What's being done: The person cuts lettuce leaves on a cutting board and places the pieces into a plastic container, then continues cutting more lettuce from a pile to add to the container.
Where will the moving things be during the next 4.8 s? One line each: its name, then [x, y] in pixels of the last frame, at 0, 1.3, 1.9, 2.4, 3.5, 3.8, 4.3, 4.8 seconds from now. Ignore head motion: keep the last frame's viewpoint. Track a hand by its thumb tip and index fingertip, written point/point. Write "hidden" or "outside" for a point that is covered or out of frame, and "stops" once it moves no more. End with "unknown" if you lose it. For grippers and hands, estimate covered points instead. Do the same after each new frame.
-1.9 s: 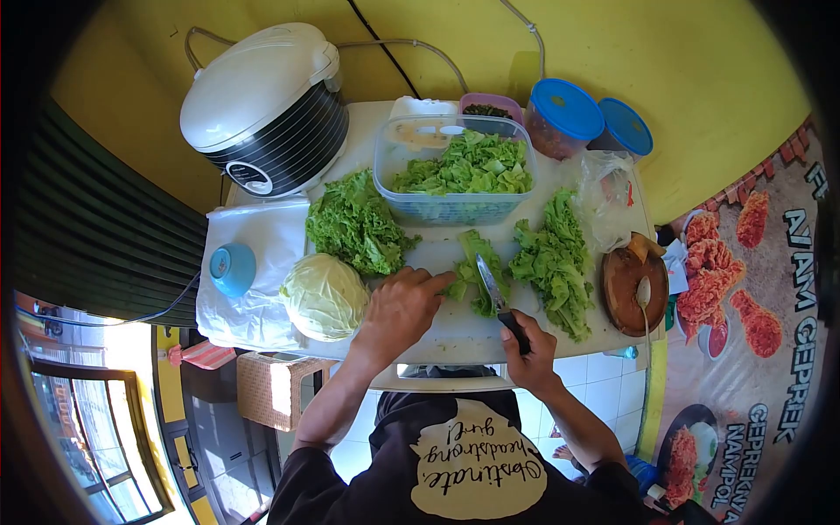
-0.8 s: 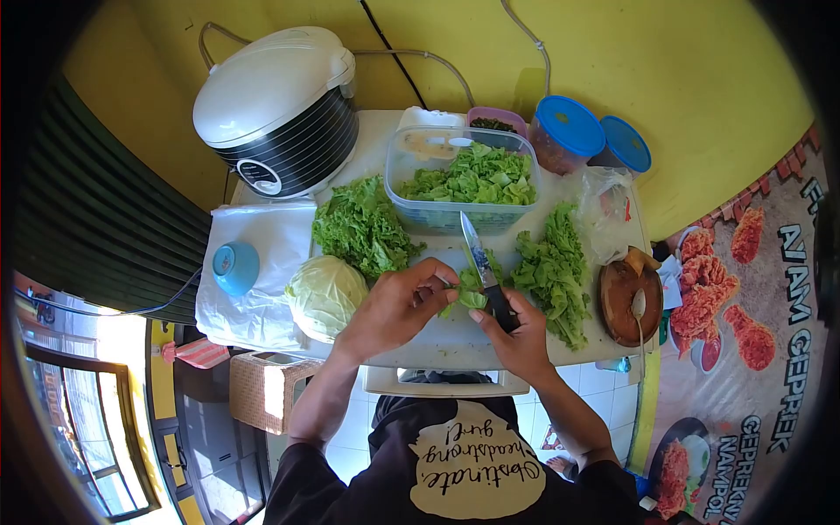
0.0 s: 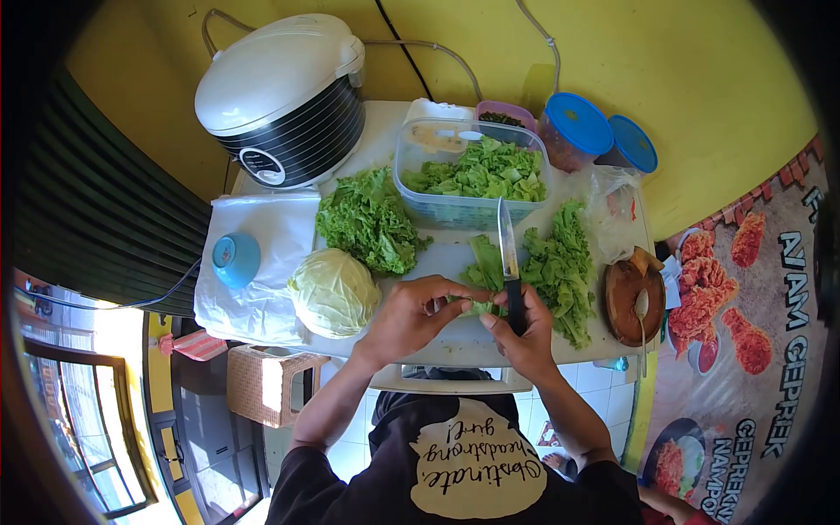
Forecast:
black-handled knife: [511, 269] [454, 311] [476, 326] [495, 313] [524, 294] [523, 295] [524, 293] [484, 314]
small lettuce piece: [479, 307] [431, 292] [424, 303] [440, 286] [480, 257] [455, 168] hidden hidden
left hand: [468, 311]/[471, 290] [433, 298]/[426, 288] [429, 313]/[422, 298] [442, 294]/[438, 275] [471, 255]/[466, 247] [448, 179]/[438, 170] [465, 286]/[465, 275] [441, 313]/[446, 303]
right hand: [485, 316]/[497, 308] [470, 357]/[462, 312] [492, 369]/[486, 326] [506, 354]/[508, 312] [523, 323]/[534, 291] [522, 323]/[533, 291] [524, 323]/[533, 292] [501, 353]/[494, 316]

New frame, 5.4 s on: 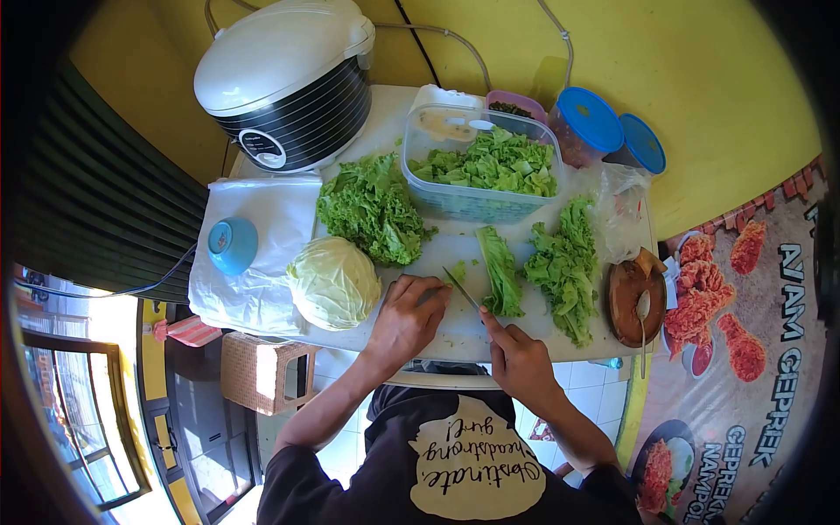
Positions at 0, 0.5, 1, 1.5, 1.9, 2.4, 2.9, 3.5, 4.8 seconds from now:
black-handled knife: [475, 306] [488, 318] [515, 303] [536, 286] [537, 289] [544, 294] [532, 268] [499, 262] [475, 287]
large lettuce leaf: [499, 270] [499, 270] [499, 270] [499, 270] [499, 270] [507, 268] [474, 271] [442, 273] [444, 272]
small lettuce piece: [454, 274] [457, 277] [462, 273] [480, 261] hidden hidden hidden hidden hidden
left hand: [441, 305]/[448, 291] [436, 302]/[443, 292] [459, 283]/[460, 259] [466, 267]/[468, 253] [433, 168]/[437, 143] [492, 285]/[511, 277] [446, 273]/[459, 251] [434, 277]/[435, 253] [430, 298]/[456, 277]
right hand: [493, 344]/[482, 307] [513, 357]/[502, 322] [523, 336]/[525, 303] [535, 312]/[542, 283] [536, 318]/[545, 288] [541, 318]/[552, 289] [504, 310]/[508, 301] [498, 293]/[501, 264] [498, 323]/[486, 287]

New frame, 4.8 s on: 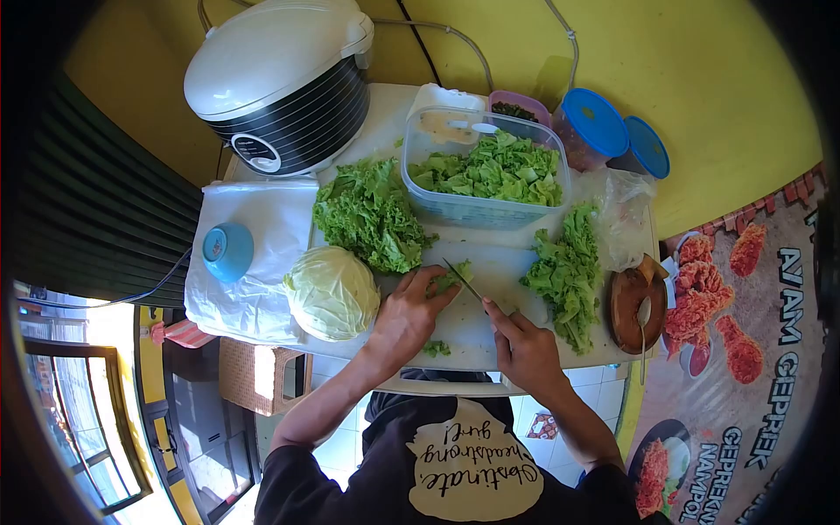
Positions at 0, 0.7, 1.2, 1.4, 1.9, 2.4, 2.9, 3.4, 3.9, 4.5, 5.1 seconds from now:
black-handled knife: [476, 295] [494, 312] [482, 313] [480, 312] [466, 295] [488, 321] [482, 318] [477, 315] [465, 299] [500, 329] [506, 321]
large lettuce leaf: [445, 280] [446, 288] [443, 283] [442, 284] [440, 286] [437, 289] [445, 284] [438, 291] [441, 302] [445, 284] [464, 285]
left hand: [430, 306]/[457, 286] [436, 314]/[450, 291] [449, 299]/[445, 279] [447, 301]/[450, 289] [445, 303]/[451, 291] [440, 305]/[447, 290] [454, 293]/[443, 269] [442, 304]/[446, 292] [442, 305]/[449, 294] [445, 288]/[454, 260] [471, 294]/[473, 285]
right hand: [499, 332]/[488, 296] [513, 351]/[505, 316] [498, 355]/[493, 318] [496, 355]/[491, 318] [486, 335]/[477, 297] [505, 362]/[500, 328] [497, 358]/[494, 323] [494, 351]/[488, 317] [485, 335]/[475, 299] [517, 367]/[514, 337] [520, 362]/[520, 330]

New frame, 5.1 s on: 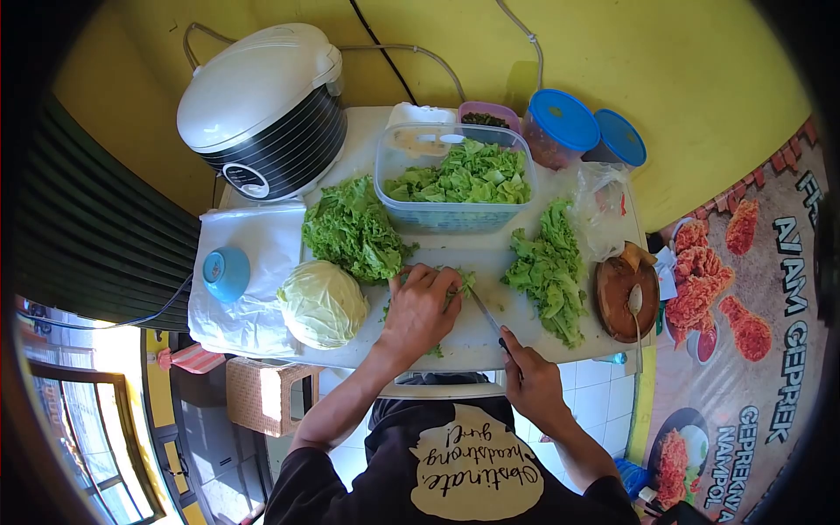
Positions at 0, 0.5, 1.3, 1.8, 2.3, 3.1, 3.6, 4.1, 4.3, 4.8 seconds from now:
black-handled knife: [491, 320] [480, 315] [463, 305] [482, 312] [481, 305] [471, 305] [453, 302] [457, 308] [470, 330] [490, 321]
large lettuce leaf: [446, 289] [442, 288] [435, 294] [430, 294] [415, 296] [439, 281] [438, 292] [435, 291] [434, 292] [447, 284]
left hand: [453, 297]/[453, 287] [442, 292]/[442, 282] [439, 292]/[437, 288] [433, 290]/[441, 270] [423, 324]/[414, 295] [444, 299]/[427, 268] [432, 305]/[425, 283] [433, 305]/[430, 285] [426, 307]/[428, 286] [445, 291]/[456, 268]
right hand: [509, 359]/[504, 327] [493, 362]/[492, 320] [482, 351]/[474, 307] [497, 358]/[495, 321] [493, 349]/[488, 309] [486, 351]/[485, 309] [474, 343]/[462, 303] [473, 354]/[464, 312] [495, 377]/[483, 341] [501, 364]/[503, 328]

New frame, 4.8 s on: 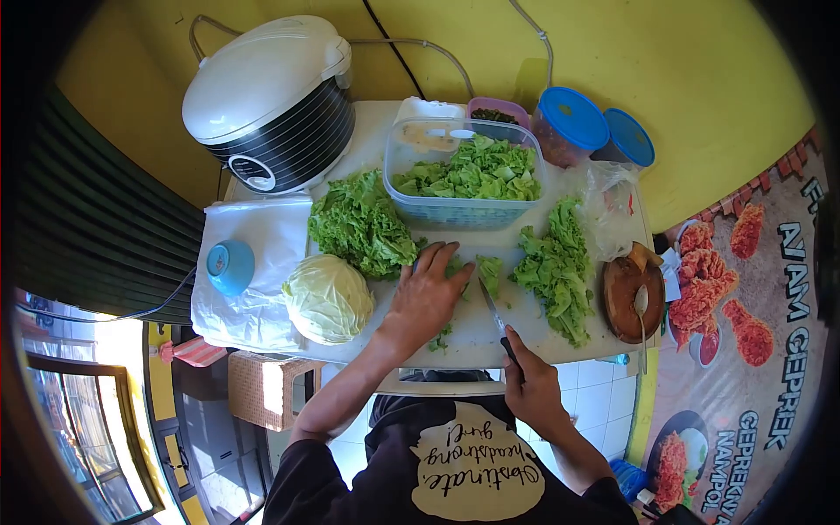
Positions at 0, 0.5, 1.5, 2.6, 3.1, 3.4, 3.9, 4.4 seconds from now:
black-handled knife: [497, 319] [494, 323] [491, 308] [492, 302] [482, 310] [485, 307] [495, 313] [473, 312]
large lettuce leaf: [454, 281] [455, 283] [459, 276] [453, 280] [450, 280] [451, 283] [449, 285] [427, 300]
left hand: [453, 288]/[464, 265] [459, 290]/[461, 278] [451, 282]/[451, 268] [445, 285]/[450, 276] [444, 279]/[449, 254] [443, 280]/[451, 274] [440, 281]/[448, 273] [421, 307]/[422, 292]
right hand: [507, 362]/[510, 326] [502, 362]/[504, 325] [504, 355]/[503, 315] [499, 349]/[499, 307] [497, 353]/[492, 311] [501, 344]/[493, 305] [515, 347]/[503, 316] [491, 348]/[482, 312]

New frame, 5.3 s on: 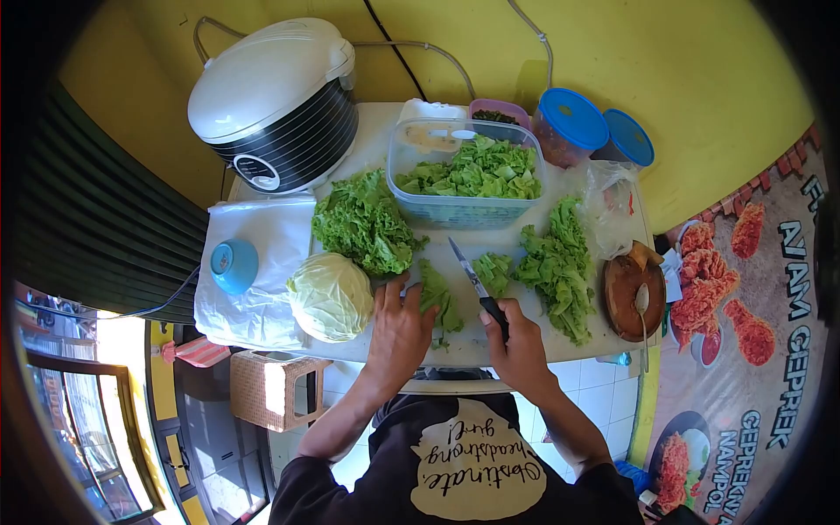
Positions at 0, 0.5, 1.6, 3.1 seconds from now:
black-handled knife: [479, 287] [483, 251] [474, 306] [490, 297]
left hand: [427, 305]/[419, 279] [436, 304]/[438, 287] [433, 288]/[429, 265] [454, 285]/[455, 262]
right hand: [484, 318]/[493, 311] [462, 303]/[485, 294] [495, 346]/[483, 307] [503, 339]/[500, 299]

